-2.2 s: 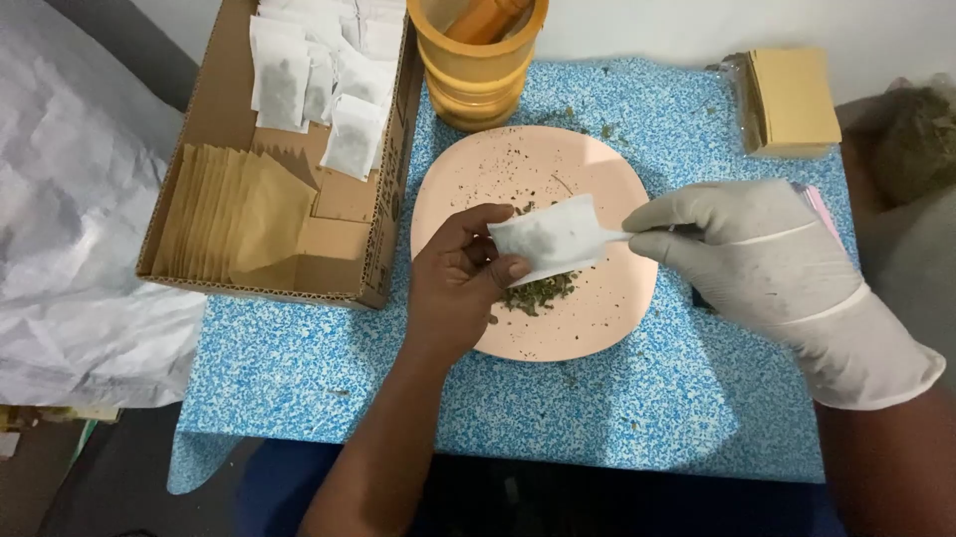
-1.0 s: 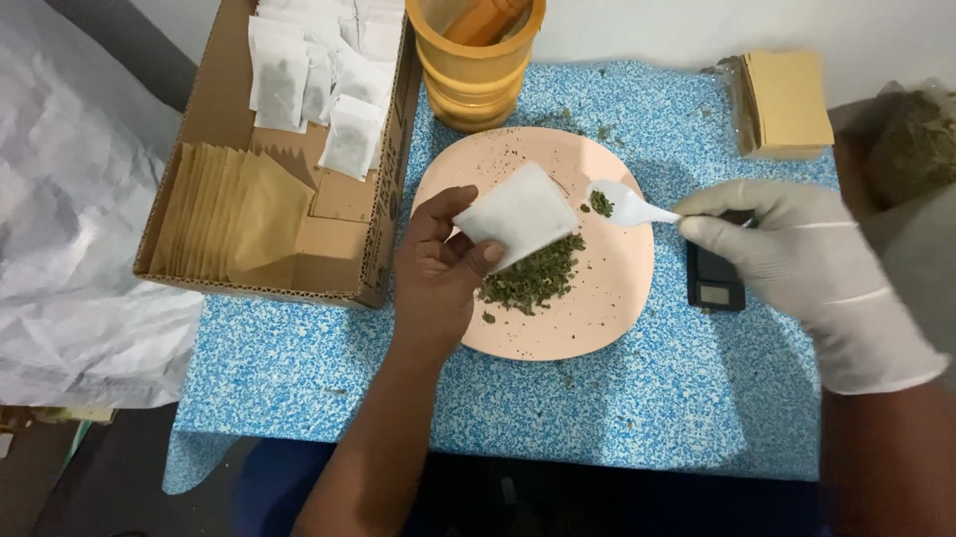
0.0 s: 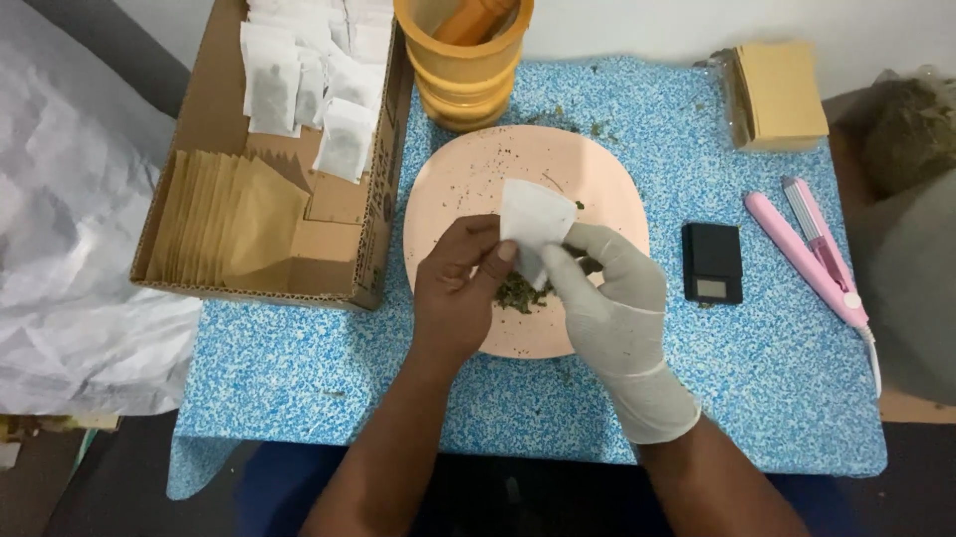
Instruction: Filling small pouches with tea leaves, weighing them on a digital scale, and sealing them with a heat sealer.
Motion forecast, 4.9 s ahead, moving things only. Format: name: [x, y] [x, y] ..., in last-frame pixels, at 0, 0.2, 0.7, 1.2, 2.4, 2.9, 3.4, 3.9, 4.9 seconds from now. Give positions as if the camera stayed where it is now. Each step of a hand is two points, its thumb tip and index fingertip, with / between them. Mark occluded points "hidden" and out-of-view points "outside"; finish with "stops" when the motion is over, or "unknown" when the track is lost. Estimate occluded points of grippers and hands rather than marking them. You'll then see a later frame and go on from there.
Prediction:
white tea pouch: [535, 227] [514, 240] [508, 232] [500, 236] stops
left hand: [508, 241]/[519, 230] [525, 250]/[519, 218] [504, 242]/[503, 216] [495, 241]/[489, 221] stops
right hand: [549, 249]/[550, 233] [548, 246]/[545, 234] [745, 255]/[735, 220] [752, 277]/[737, 244] [763, 286]/[748, 258] [760, 268]/[740, 236] [777, 277]/[750, 228] [777, 281]/[744, 230] [766, 273]/[737, 224]

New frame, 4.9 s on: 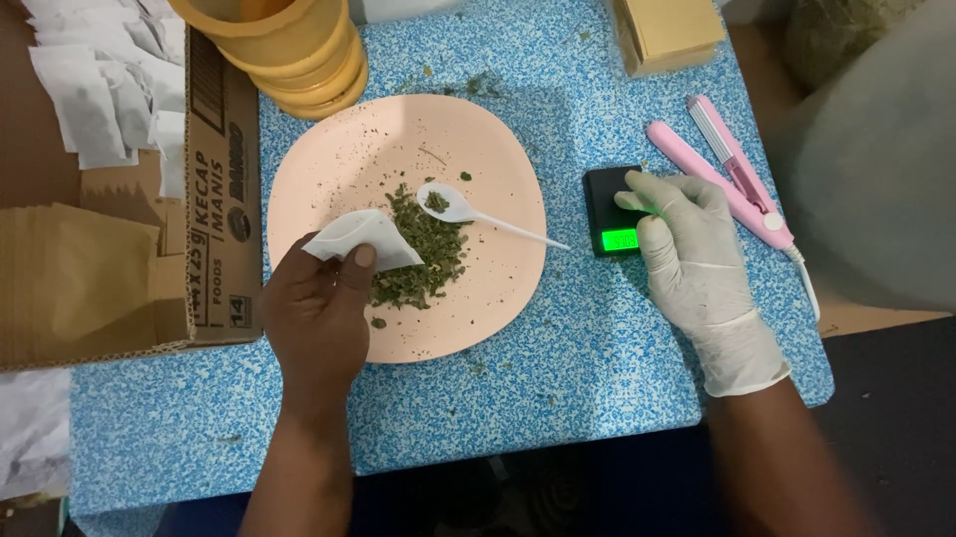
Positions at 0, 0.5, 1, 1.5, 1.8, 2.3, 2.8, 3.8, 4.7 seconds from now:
white tea pouch: [364, 240] [364, 239] [365, 240] [366, 240] [366, 240] [445, 274] [486, 266] [615, 189] [617, 191]
left hand: [360, 250]/[350, 227] [365, 248]/[351, 223] [367, 253]/[357, 227] [368, 251]/[358, 225] [369, 251]/[360, 226] [442, 284]/[435, 254] [461, 290]/[457, 260] [457, 286]/[456, 265] [453, 284]/[452, 263]
right hand: [648, 222]/[625, 168] [650, 226]/[627, 173] [731, 218]/[715, 153] [726, 218]/[711, 154] [726, 217]/[709, 154] [524, 306]/[520, 255] [517, 289]/[522, 251] [637, 199]/[666, 164] [721, 175]/[726, 152]

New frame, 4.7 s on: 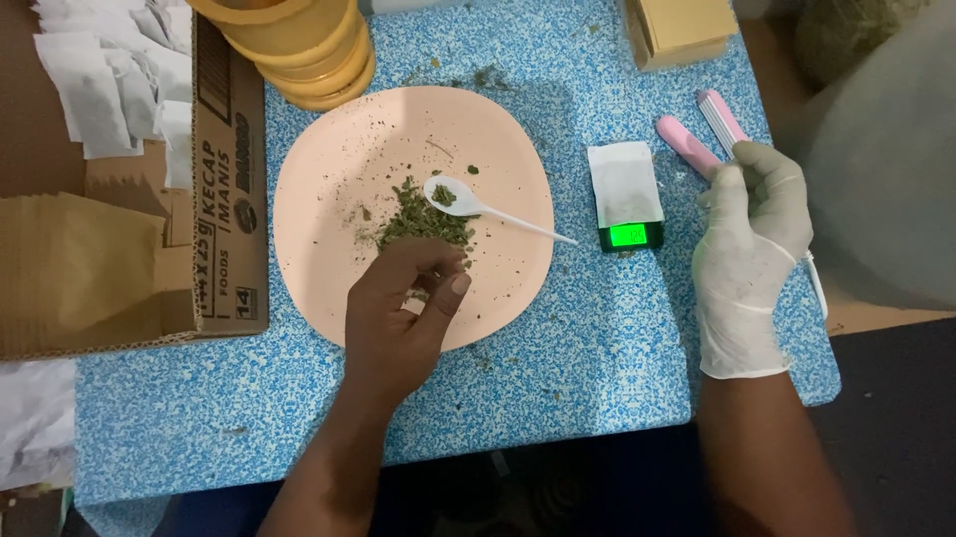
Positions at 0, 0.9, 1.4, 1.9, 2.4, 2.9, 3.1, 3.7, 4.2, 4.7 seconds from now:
white tea pouch: [624, 185] [624, 185] [624, 185] [624, 185] [623, 185] [626, 184] [630, 184] [641, 161] [349, 221] [345, 235]
left hand: [461, 277]/[460, 256] [462, 278]/[461, 257] [460, 276]/[459, 257] [461, 277]/[462, 257] [459, 277]/[461, 256] [461, 277]/[460, 255] [460, 277]/[461, 255] [463, 275]/[464, 251] [347, 238]/[354, 214] [328, 232]/[338, 235]
right hand: [731, 170]/[736, 147] [721, 173]/[729, 158] [725, 175]/[728, 157] [682, 186]/[687, 167] [654, 197]/[666, 183] [666, 202]/[670, 180] [669, 203]/[673, 174] [687, 194]/[709, 174] [458, 237]/[450, 203] [492, 213]/[507, 212]

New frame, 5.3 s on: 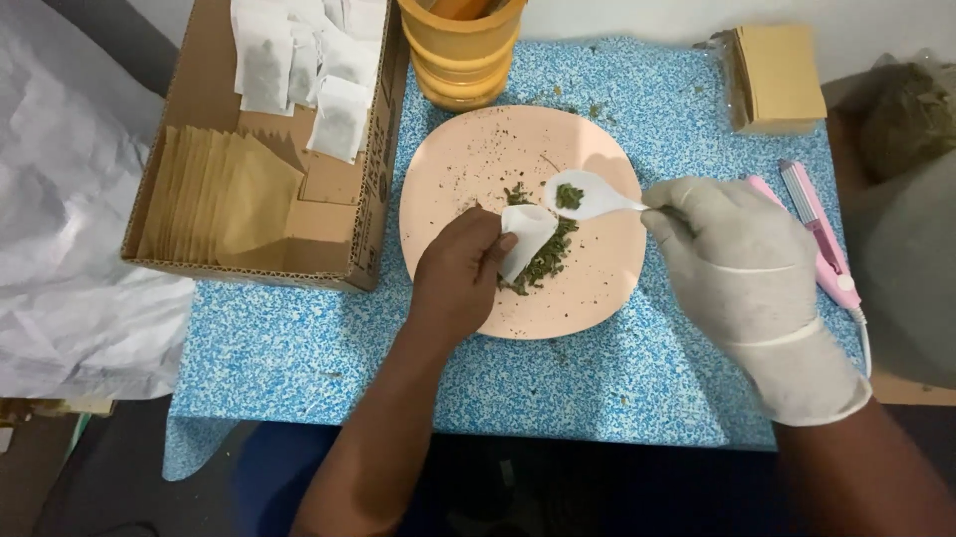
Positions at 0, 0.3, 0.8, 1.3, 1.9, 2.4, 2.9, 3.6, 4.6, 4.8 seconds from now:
white tea pouch: [524, 240] [532, 245] [536, 247] [536, 245] [537, 245] [536, 242] [509, 222] [493, 225] [549, 263] [611, 256]
white plastic spoon: [624, 203] [615, 204] [613, 206] [611, 208] [616, 208] [613, 210] [595, 221] [593, 235] stops
left hand: [504, 237]/[490, 261] [513, 242]/[505, 260] [516, 243]/[515, 256] [515, 242]/[510, 260] [516, 245]/[512, 255] [515, 239]/[509, 259] [498, 224]/[500, 226] [483, 224]/[492, 216] [553, 265]/[546, 248] [627, 259]/[612, 247]
right hand: [651, 211]/[653, 201] [641, 208]/[646, 203] [641, 209]/[641, 204] [643, 214]/[641, 212] [643, 215]/[642, 211] [639, 220]/[635, 217] [611, 233]/[614, 225] [783, 262]/[780, 233] stops

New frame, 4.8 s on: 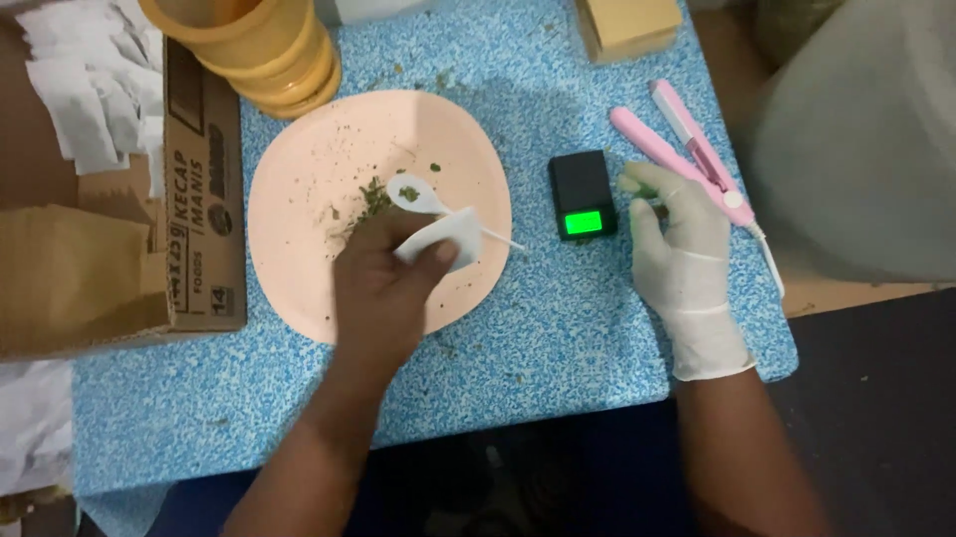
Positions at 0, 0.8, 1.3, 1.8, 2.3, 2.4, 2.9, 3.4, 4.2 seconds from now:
white tea pouch: [444, 239] [585, 172] [593, 167] [592, 170] stops
left hand: [452, 240]/[440, 229] [583, 166]/[564, 147] [398, 245]/[394, 216] [252, 343]/[243, 332] [287, 329]/[278, 315] stops
right hand: [640, 199]/[626, 170] [613, 196]/[626, 148] [616, 189]/[635, 143] [623, 184]/[638, 148] [640, 173]/[636, 156] [644, 175]/[640, 158] [661, 171]/[653, 155] [662, 171]/[655, 152] [650, 176]/[648, 154]

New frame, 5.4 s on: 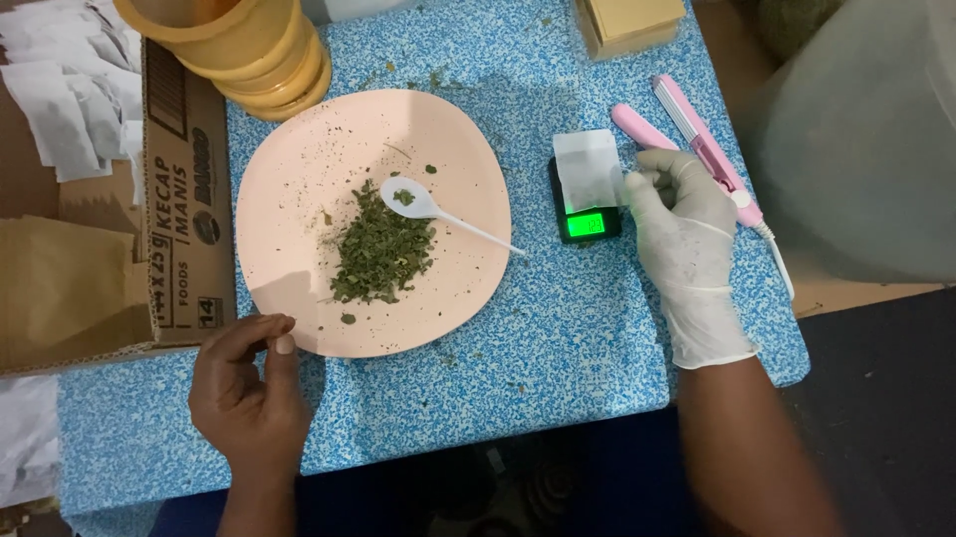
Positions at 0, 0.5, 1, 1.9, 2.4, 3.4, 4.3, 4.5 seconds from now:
white tea pouch: [589, 170] [588, 172] [553, 187] [442, 180] stops
left hand: [279, 338]/[275, 324] [279, 335]/[277, 324] [465, 265]/[431, 193] [430, 193]/[410, 168] [429, 193]/[407, 170] [433, 193]/[415, 172] stops
right hand: [627, 175]/[634, 159] [626, 186]/[630, 155] [606, 215]/[623, 177] [603, 213]/[585, 154] [688, 171]/[645, 143] [641, 191]/[616, 180] [639, 193]/[617, 185] [625, 193]/[612, 187]

